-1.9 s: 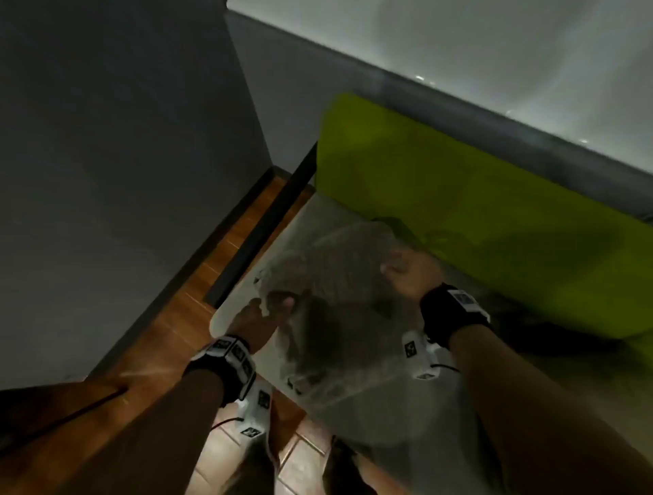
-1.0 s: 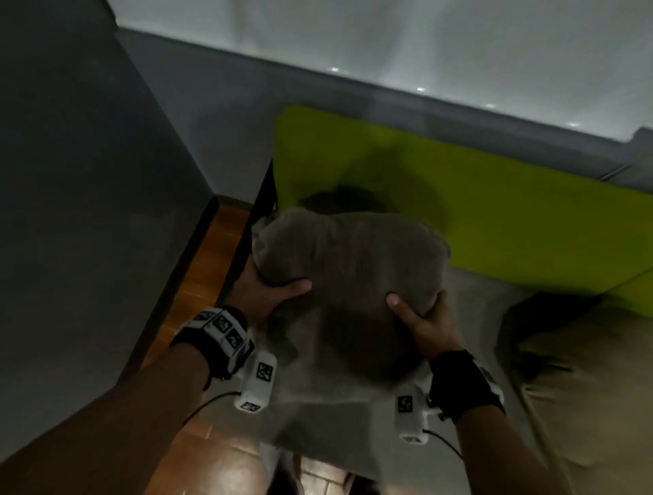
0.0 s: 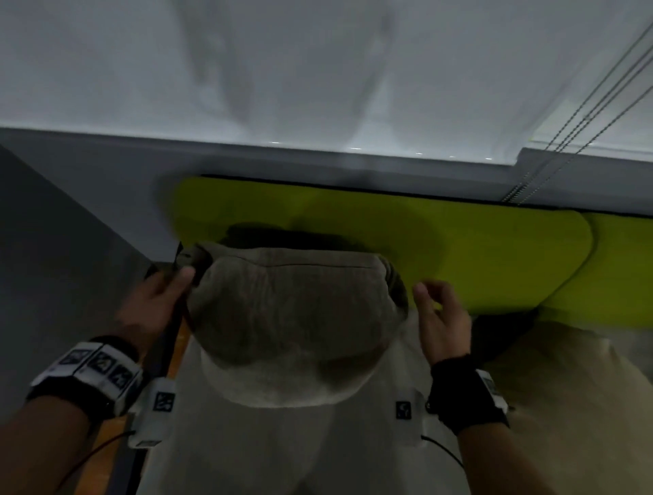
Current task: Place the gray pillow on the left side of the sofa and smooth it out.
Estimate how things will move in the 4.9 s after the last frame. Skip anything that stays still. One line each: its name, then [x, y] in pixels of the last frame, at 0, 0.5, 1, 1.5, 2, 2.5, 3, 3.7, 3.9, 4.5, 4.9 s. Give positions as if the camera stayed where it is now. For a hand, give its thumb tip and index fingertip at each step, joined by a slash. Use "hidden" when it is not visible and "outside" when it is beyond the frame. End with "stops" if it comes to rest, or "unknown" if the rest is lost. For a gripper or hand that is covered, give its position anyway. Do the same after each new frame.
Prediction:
gray pillow: [295, 322] [278, 335] [256, 343] [270, 338] [273, 347] [267, 346] [265, 343] [278, 343] [276, 343] [263, 359] [265, 353]
left hand: [198, 270]/[193, 274] [193, 297]/[189, 280] [181, 309]/[182, 292] [176, 289]/[172, 285] [169, 292]/[165, 292] [163, 291]/[154, 287] [160, 289]/[152, 280] [156, 282]/[155, 284] [150, 274]/[151, 272] [133, 300]/[130, 298] [150, 314]/[127, 279]
right hand: [420, 284]/[415, 289] [355, 315]/[372, 295] [331, 324]/[351, 304] [387, 310]/[400, 300] [401, 308]/[401, 302] [394, 321]/[404, 319] [392, 324]/[392, 305] [417, 288]/[425, 316] [419, 283]/[423, 304] [390, 325]/[393, 317] [382, 335]/[393, 314]

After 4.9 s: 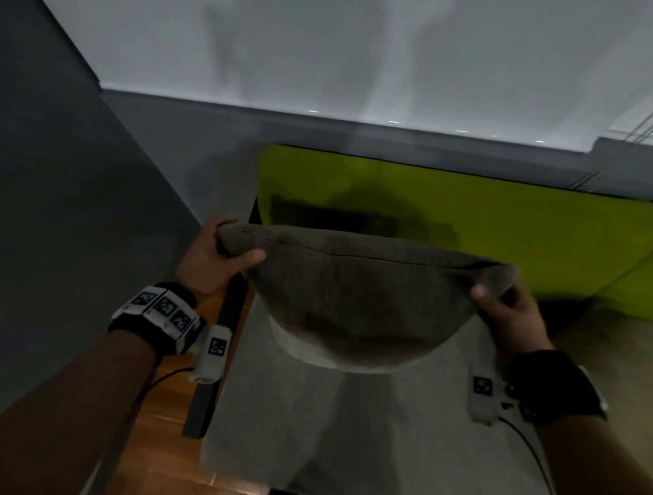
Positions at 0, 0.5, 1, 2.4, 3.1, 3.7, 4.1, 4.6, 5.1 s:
gray pillow: [359, 296] [365, 302] [370, 288] [360, 277] [359, 256] [363, 259] [361, 257] [358, 259] [354, 274]
left hand: [260, 253]/[242, 222] [269, 212]/[274, 223] [340, 257]/[335, 223] [287, 192]/[280, 193] [355, 237]/[364, 212] [297, 178]/[262, 165] [274, 169]/[264, 178] [289, 214]/[275, 206] [290, 295]/[275, 266]
right hand: [472, 287]/[473, 275] [493, 250]/[481, 268] [411, 265]/[421, 232] [460, 222]/[482, 222] [370, 251]/[371, 228] [466, 212]/[497, 208] [475, 203]/[486, 217] [433, 214]/[432, 202] [350, 242]/[361, 231]

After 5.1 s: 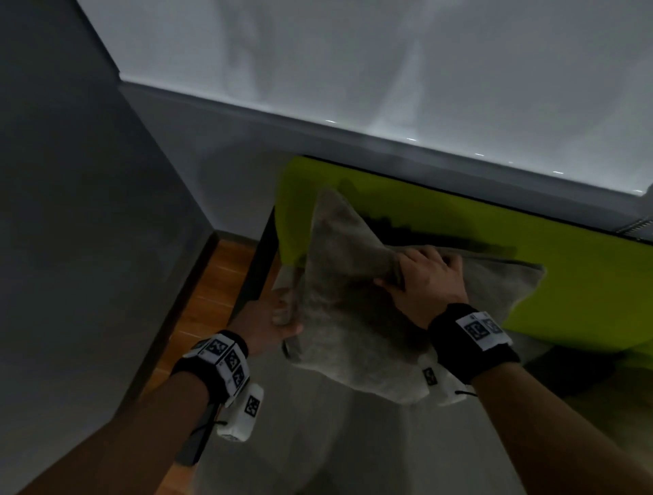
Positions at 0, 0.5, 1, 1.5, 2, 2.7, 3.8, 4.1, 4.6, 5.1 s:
gray pillow: [377, 311] [403, 258] [387, 299] [375, 330] [375, 328] [365, 342] [380, 330] [372, 314] [364, 312] [373, 335]
left hand: [305, 326]/[290, 290] [317, 303]/[289, 257] [357, 258]/[343, 249] [417, 307]/[407, 295] [291, 270]/[305, 263] [271, 268]/[276, 262] [273, 242]/[271, 244] [323, 260]/[323, 219] [308, 240]/[295, 236] [281, 263]/[280, 263]
right hand: [377, 278]/[389, 265] [488, 275]/[515, 260] [493, 334]/[585, 267] [422, 349]/[452, 305] [495, 318]/[492, 294] [521, 325]/[515, 328] [527, 308]/[540, 300] [493, 316]/[501, 292] [458, 308]/[470, 299] [502, 337]/[499, 340]

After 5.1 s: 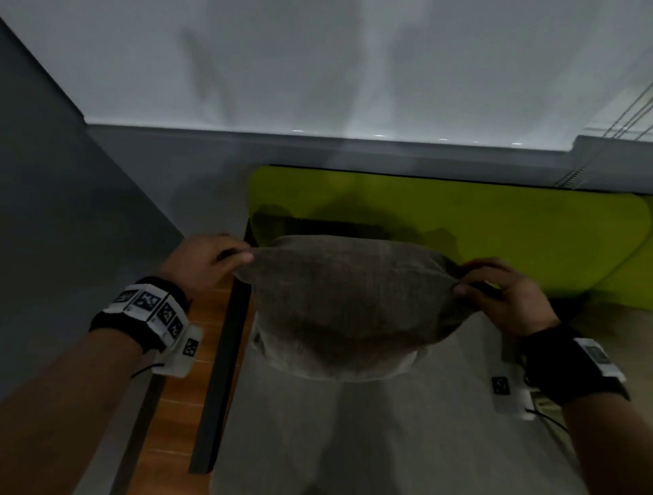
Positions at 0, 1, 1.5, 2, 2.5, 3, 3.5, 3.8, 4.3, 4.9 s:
gray pillow: [347, 304] [352, 278] [349, 277] [347, 273] [348, 274] [343, 294] [343, 292] [340, 297] [351, 296] [352, 287]
left hand: [254, 255]/[254, 256] [255, 214]/[254, 225] [340, 260]/[341, 231] [274, 211]/[259, 191] [267, 225]/[263, 222] [297, 277]/[280, 246] [302, 261]/[272, 236] [274, 223]/[255, 222] [273, 219]/[274, 233] [287, 262]/[274, 256]
right hand: [458, 286]/[457, 289] [497, 225]/[494, 241] [357, 264]/[353, 239] [442, 226]/[458, 211] [426, 252]/[451, 233] [382, 299]/[389, 267] [404, 259]/[427, 231] [430, 247]/[452, 244] [459, 232]/[462, 240] [476, 269]/[479, 268]

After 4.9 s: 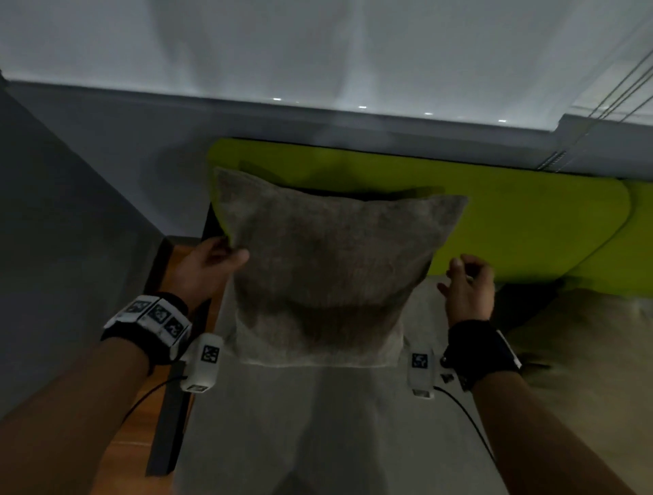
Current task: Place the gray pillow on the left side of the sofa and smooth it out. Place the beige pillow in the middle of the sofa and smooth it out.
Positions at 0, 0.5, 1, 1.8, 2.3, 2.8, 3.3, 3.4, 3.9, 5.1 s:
beige pillow: [592, 378] [592, 378] [592, 378] [592, 378] [592, 378] outside outside outside outside outside
left hand: [247, 250]/[235, 242] [310, 256]/[314, 222] [250, 199]/[236, 196] [240, 211]/[218, 185] [541, 356]/[533, 335] outside/[577, 310] [620, 335]/[554, 310] outside/[569, 302] [613, 298]/[552, 275] [574, 239]/[570, 235]
right hand: [454, 258]/[457, 256] [316, 263]/[317, 231] [434, 217]/[461, 217] [437, 283]/[456, 268] outside outside outside outside outside outside

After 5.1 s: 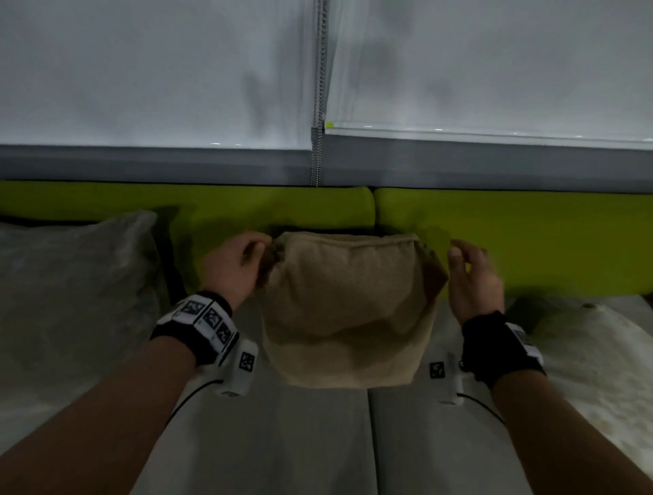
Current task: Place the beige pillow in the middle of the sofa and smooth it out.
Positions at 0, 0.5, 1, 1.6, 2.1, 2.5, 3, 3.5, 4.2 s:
left hand: [260, 245]/[268, 242] [276, 283]/[278, 268] [295, 283]/[289, 274] [259, 258]/[240, 236] [227, 244]/[233, 243] [221, 241]/[231, 240] [228, 232]/[222, 229] [332, 271]/[328, 240] [332, 290]/[331, 258]
right hand: [452, 250]/[455, 243] [414, 265]/[407, 272] [411, 285]/[406, 283] [459, 256]/[459, 256] [482, 236]/[472, 231] [475, 248]/[465, 257] [479, 238]/[488, 231] [367, 269]/[374, 236] [345, 298]/[343, 267]

